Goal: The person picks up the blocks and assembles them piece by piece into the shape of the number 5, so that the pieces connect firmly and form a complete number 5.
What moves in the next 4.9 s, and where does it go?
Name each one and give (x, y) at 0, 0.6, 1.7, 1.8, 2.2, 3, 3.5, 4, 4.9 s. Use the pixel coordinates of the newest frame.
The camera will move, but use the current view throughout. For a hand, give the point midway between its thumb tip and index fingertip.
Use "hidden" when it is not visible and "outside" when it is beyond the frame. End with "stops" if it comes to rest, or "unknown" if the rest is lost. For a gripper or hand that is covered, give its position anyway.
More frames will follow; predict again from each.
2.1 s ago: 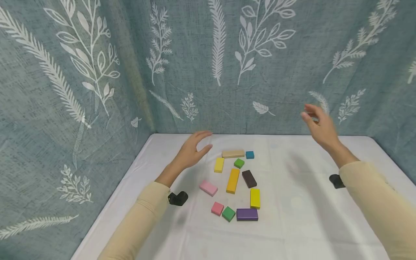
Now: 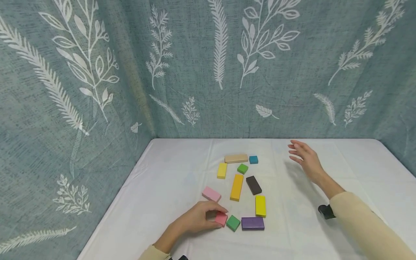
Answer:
long natural wood block: (237, 158) (237, 158) (237, 158) (237, 158) (237, 158) (237, 158) (235, 159) (235, 160) (255, 148)
right hand: (281, 142) (270, 139) (256, 139) (253, 139) (244, 143) (230, 153) (226, 157) (225, 159) (245, 147)

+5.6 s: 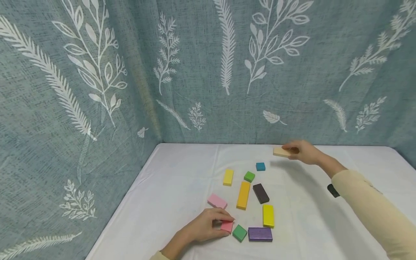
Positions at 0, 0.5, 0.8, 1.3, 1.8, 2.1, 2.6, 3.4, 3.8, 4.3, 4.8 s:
long natural wood block: (285, 152) (288, 166) stops
right hand: (273, 152) (277, 163) (277, 167) (277, 167) (276, 167) (275, 164) (270, 159) (251, 160) (247, 163) (247, 164) (250, 160)

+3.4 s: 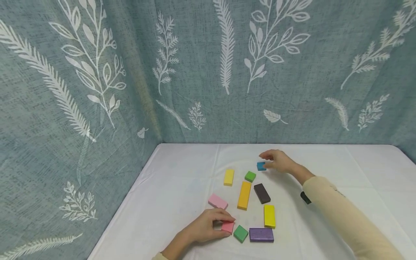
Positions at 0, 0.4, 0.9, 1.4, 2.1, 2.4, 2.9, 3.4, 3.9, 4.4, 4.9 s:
small blue block: (261, 166) (261, 166) (261, 166) (265, 161) (281, 156) (292, 157) (308, 160) (310, 167) stops
right hand: (252, 160) (248, 163) (247, 164) (251, 160) (267, 155) (277, 155) (291, 159) (294, 164) stops

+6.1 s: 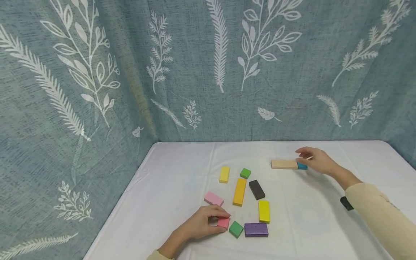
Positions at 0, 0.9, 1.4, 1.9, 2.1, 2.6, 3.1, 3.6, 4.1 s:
right hand: (284, 155) (268, 167) (260, 172) (252, 177) (251, 178) (247, 183) (246, 186) stops

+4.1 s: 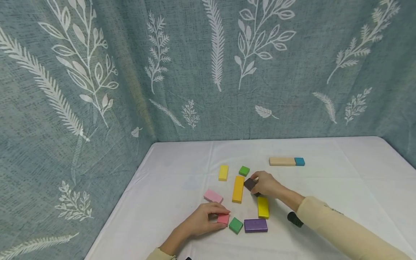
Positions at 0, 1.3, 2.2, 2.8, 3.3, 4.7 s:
dark brown block: (253, 187) (252, 189) (264, 177) (273, 175) (273, 175) (275, 171)
right hand: (242, 184) (240, 186) (253, 172) (263, 171) (264, 171) (268, 169)

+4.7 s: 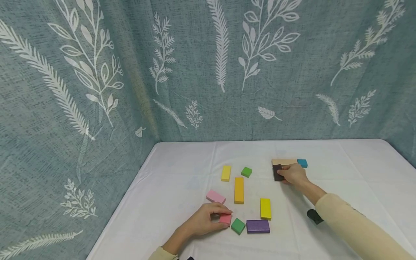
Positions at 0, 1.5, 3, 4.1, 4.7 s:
bright yellow block: (265, 209) (265, 209) (263, 205) (260, 195) (260, 195)
right hand: (271, 170) (272, 180) (252, 198) (246, 190) (246, 191)

